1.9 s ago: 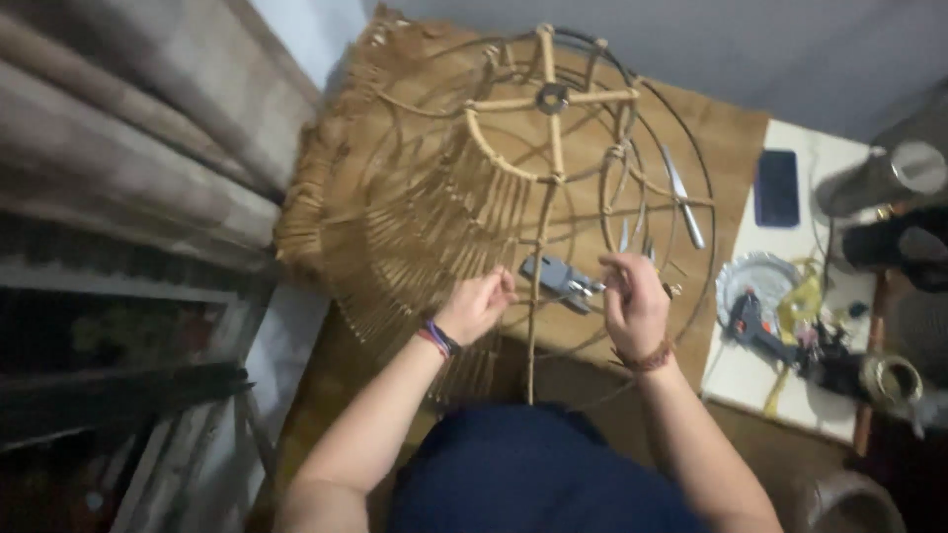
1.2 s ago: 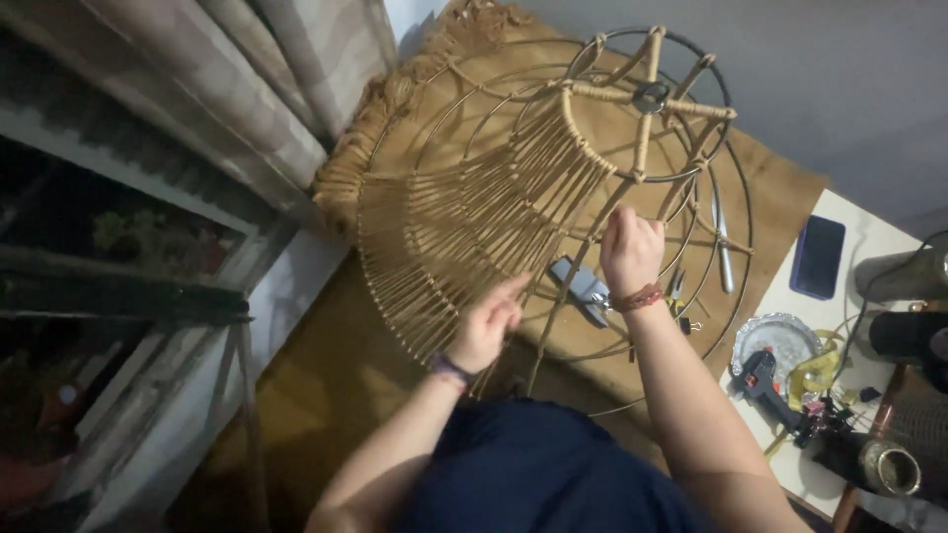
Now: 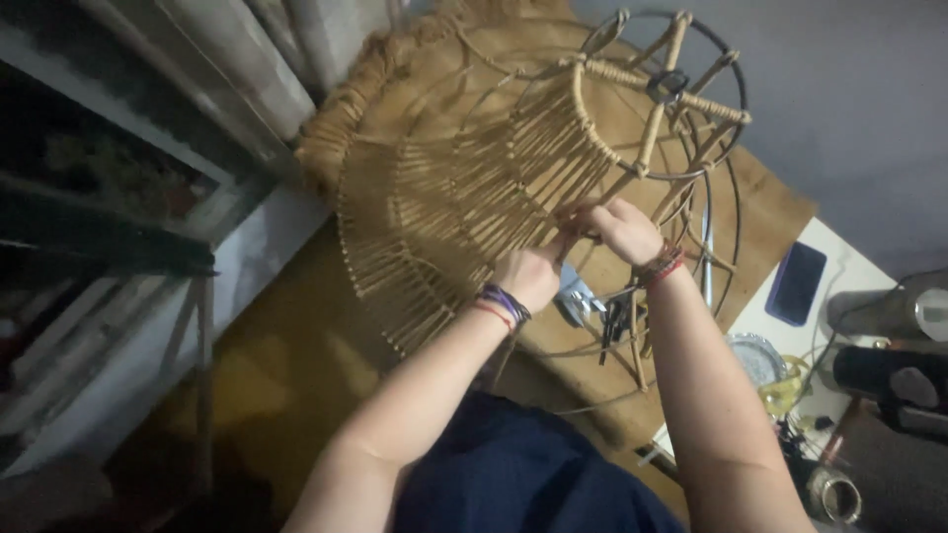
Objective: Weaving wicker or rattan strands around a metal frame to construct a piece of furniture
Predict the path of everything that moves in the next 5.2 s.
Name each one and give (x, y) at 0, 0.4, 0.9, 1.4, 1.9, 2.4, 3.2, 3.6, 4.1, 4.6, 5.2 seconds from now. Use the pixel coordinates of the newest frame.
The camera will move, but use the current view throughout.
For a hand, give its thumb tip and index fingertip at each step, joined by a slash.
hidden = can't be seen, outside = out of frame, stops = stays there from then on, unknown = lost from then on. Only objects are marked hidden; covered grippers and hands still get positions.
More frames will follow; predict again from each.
tan weaving cord: (566, 234) (573, 228) (595, 208) (576, 210) (486, 300) (499, 330) (489, 409) (490, 404) (503, 342) (504, 347) (498, 359)
left hand: (555, 263)/(561, 257) (571, 271)/(576, 240) (571, 241)/(576, 234) (565, 223)/(566, 224) (524, 327)/(515, 333) (492, 308)/(486, 301) (514, 320)/(529, 339) (515, 325)/(535, 344) (493, 344)/(480, 332) (499, 347)/(478, 339) (500, 363)/(480, 352)
right hand: (563, 207)/(556, 223) (583, 209)/(585, 229) (601, 192)/(605, 168) (607, 187)/(638, 160) (616, 203)/(628, 205) (560, 361)/(548, 366) (476, 462)/(485, 469) (491, 443)/(489, 447) (588, 356)/(549, 341) (542, 363)/(533, 343) (551, 362)/(521, 344)

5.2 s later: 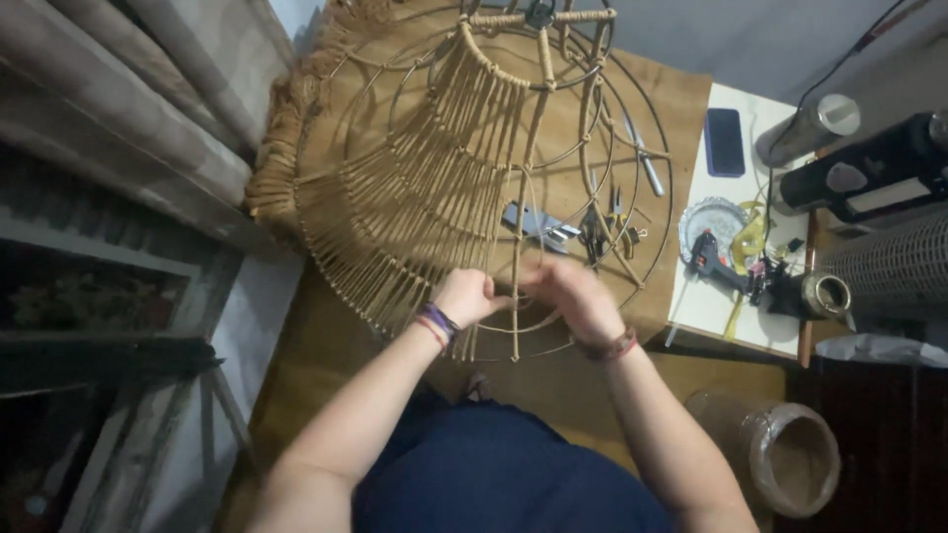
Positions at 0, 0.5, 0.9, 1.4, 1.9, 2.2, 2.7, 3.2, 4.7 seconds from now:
tan weaving cord: (511, 296) (518, 313) (520, 343) (515, 299) (510, 295) (528, 306) (557, 332) (508, 278) (502, 287)
left hand: (514, 302)/(494, 303) (518, 298)/(496, 305) (511, 294)/(498, 311) (515, 288)/(494, 297) (515, 296)/(493, 302) (479, 286)/(482, 259) (484, 295)/(491, 278) (493, 290)/(490, 256) (490, 277)/(504, 274)
right hand: (553, 271)/(523, 273) (561, 278)/(536, 262) (541, 307)/(517, 298) (553, 270)/(529, 255) (557, 274)/(530, 263) (562, 287)/(554, 276) (568, 348)/(570, 329) (531, 266)/(526, 251) (547, 304)/(536, 316)

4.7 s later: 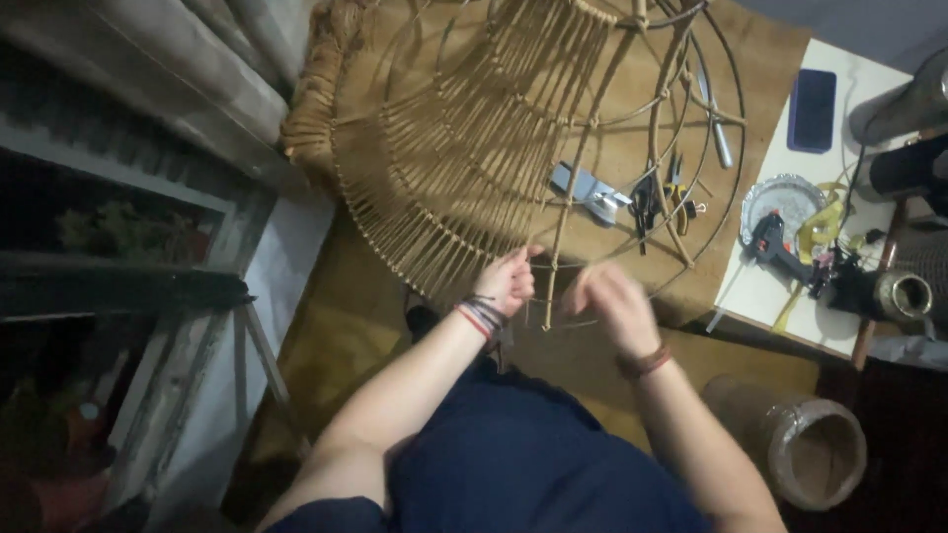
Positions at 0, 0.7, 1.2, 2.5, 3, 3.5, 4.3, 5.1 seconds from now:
tan weaving cord: (539, 259) (540, 307) (543, 279) (582, 296) (559, 289) (562, 299) (561, 304) (542, 300)
left hand: (525, 245)/(540, 243) (542, 309)/(524, 316) (542, 297)/(522, 309) (532, 284)/(551, 306) (521, 273)/(530, 302) (531, 292)/(521, 308) (531, 310)/(512, 309) (537, 298)/(523, 317)
right hand: (588, 284)/(574, 296) (566, 258)/(537, 258) (563, 213)/(557, 223) (553, 342)/(560, 346) (535, 342)/(542, 349) (555, 187)/(549, 203) (623, 207)/(600, 226) (551, 317)/(536, 307)

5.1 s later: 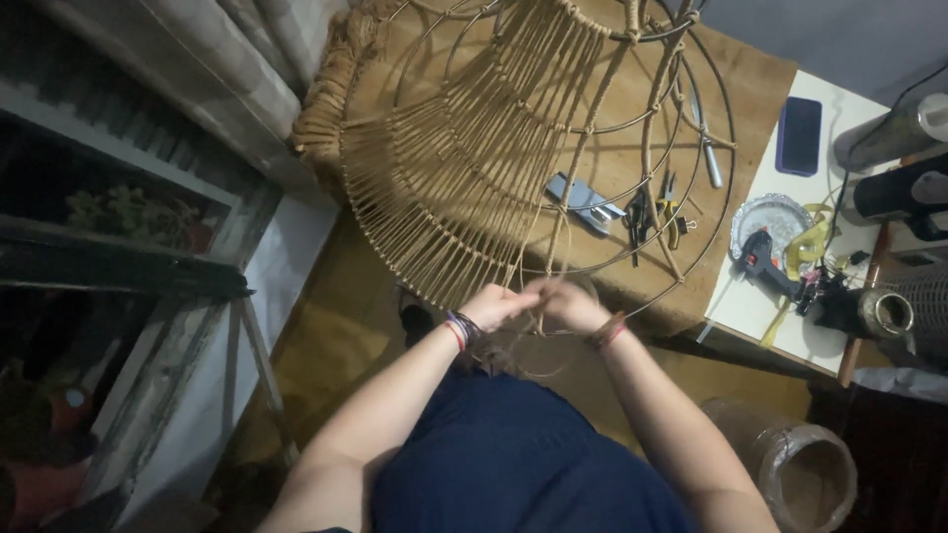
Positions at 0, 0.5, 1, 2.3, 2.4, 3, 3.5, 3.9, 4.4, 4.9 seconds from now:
tan weaving cord: (536, 296) (577, 304) (551, 283) (535, 238) (537, 229) (529, 255) (524, 251) (523, 250) (505, 270) (508, 275)
left hand: (531, 293)/(517, 312) (528, 287)/(537, 307) (527, 289)/(519, 305) (528, 263)/(525, 282) (538, 251)/(535, 272) (529, 286)/(533, 288) (517, 271)/(518, 270) (517, 274)/(514, 271) (498, 277)/(505, 283) (502, 284)/(513, 291)
right hand: (544, 313)/(530, 303) (577, 372)/(581, 377) (605, 175)/(598, 195) (545, 209)/(546, 196) (540, 198)/(537, 196) (542, 207)/(541, 203) (545, 208)/(542, 203) (544, 209)/(540, 201) (520, 269)/(515, 263) (514, 271)/(517, 267)

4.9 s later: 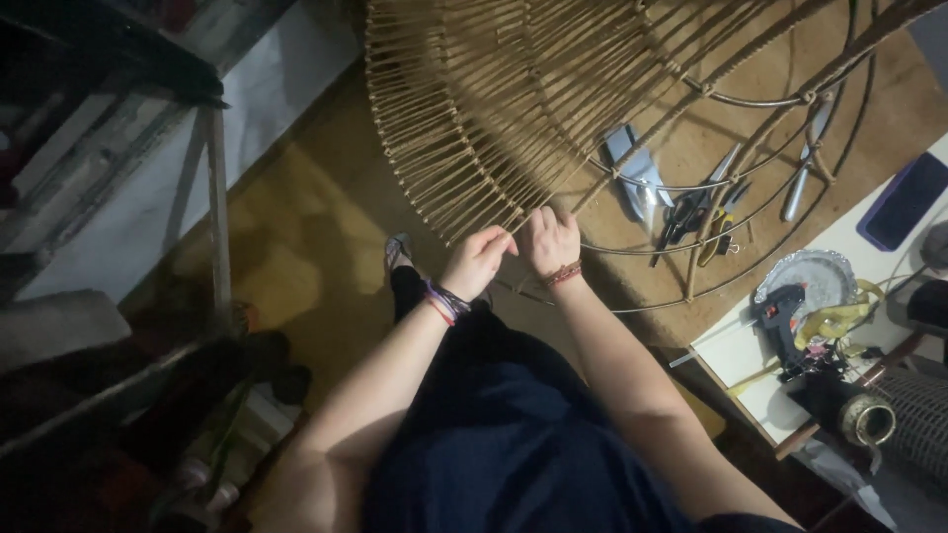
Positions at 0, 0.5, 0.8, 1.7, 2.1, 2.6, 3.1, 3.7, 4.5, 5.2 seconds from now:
tan weaving cord: (518, 227) (529, 223) (529, 222) (538, 231) (540, 241) (543, 281) (581, 235) (488, 320) (488, 320) (492, 299)
left hand: (507, 236)/(516, 249) (529, 226)/(528, 223) (525, 225)/(526, 222) (549, 242)/(550, 226) (548, 226)/(560, 239) (540, 223)/(556, 226) (493, 261)/(506, 273) (493, 306)/(477, 323) (486, 308)/(472, 319) (487, 319)/(477, 318)
right hand: (526, 222)/(532, 220) (562, 253)/(567, 229) (558, 265)/(562, 234) (542, 258)/(543, 220) (564, 247)/(563, 206) (521, 318)/(504, 327) (573, 321)/(552, 324) (486, 338)/(481, 319) (502, 311)/(491, 297) (501, 331)/(494, 310)

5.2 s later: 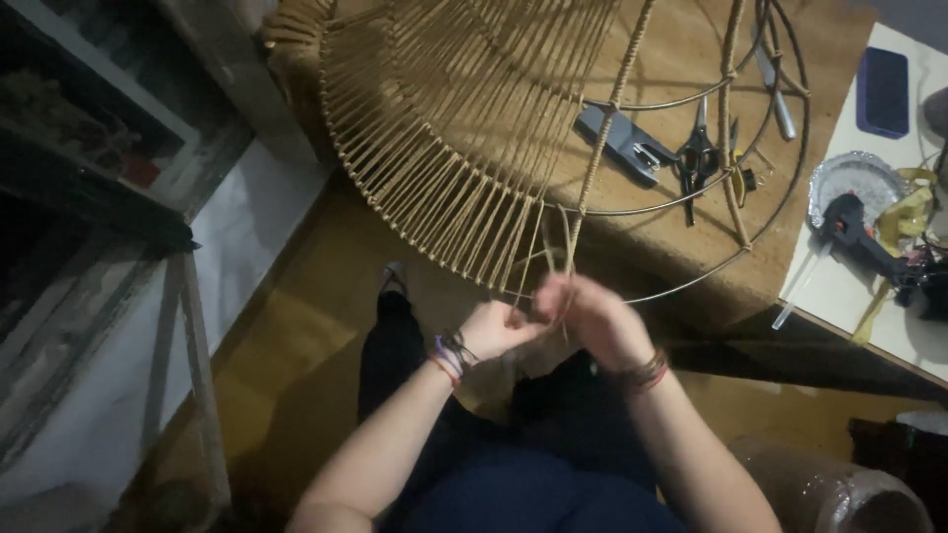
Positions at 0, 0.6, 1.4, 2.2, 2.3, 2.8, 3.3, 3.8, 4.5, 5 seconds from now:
tan weaving cord: (536, 296) (549, 352) (527, 343) (523, 343) (516, 357) (528, 319) (507, 387) (523, 387) (510, 310) (530, 292)
left hand: (539, 329)/(526, 337) (532, 327)/(517, 336) (515, 304)/(535, 331) (514, 300)/(528, 331) (514, 309)/(530, 339) (510, 313)/(514, 304) (507, 293)/(515, 294) (508, 292)/(522, 278) (522, 244)/(527, 248) (506, 267)/(511, 259)
right hand: (566, 320)/(545, 303) (588, 254)/(557, 238) (556, 375)/(551, 382) (541, 374)/(539, 370) (531, 381)/(528, 378) (603, 283)/(591, 246) (575, 381)/(577, 383) (551, 349)/(555, 343) (540, 279)/(532, 268) (531, 290)/(532, 293)

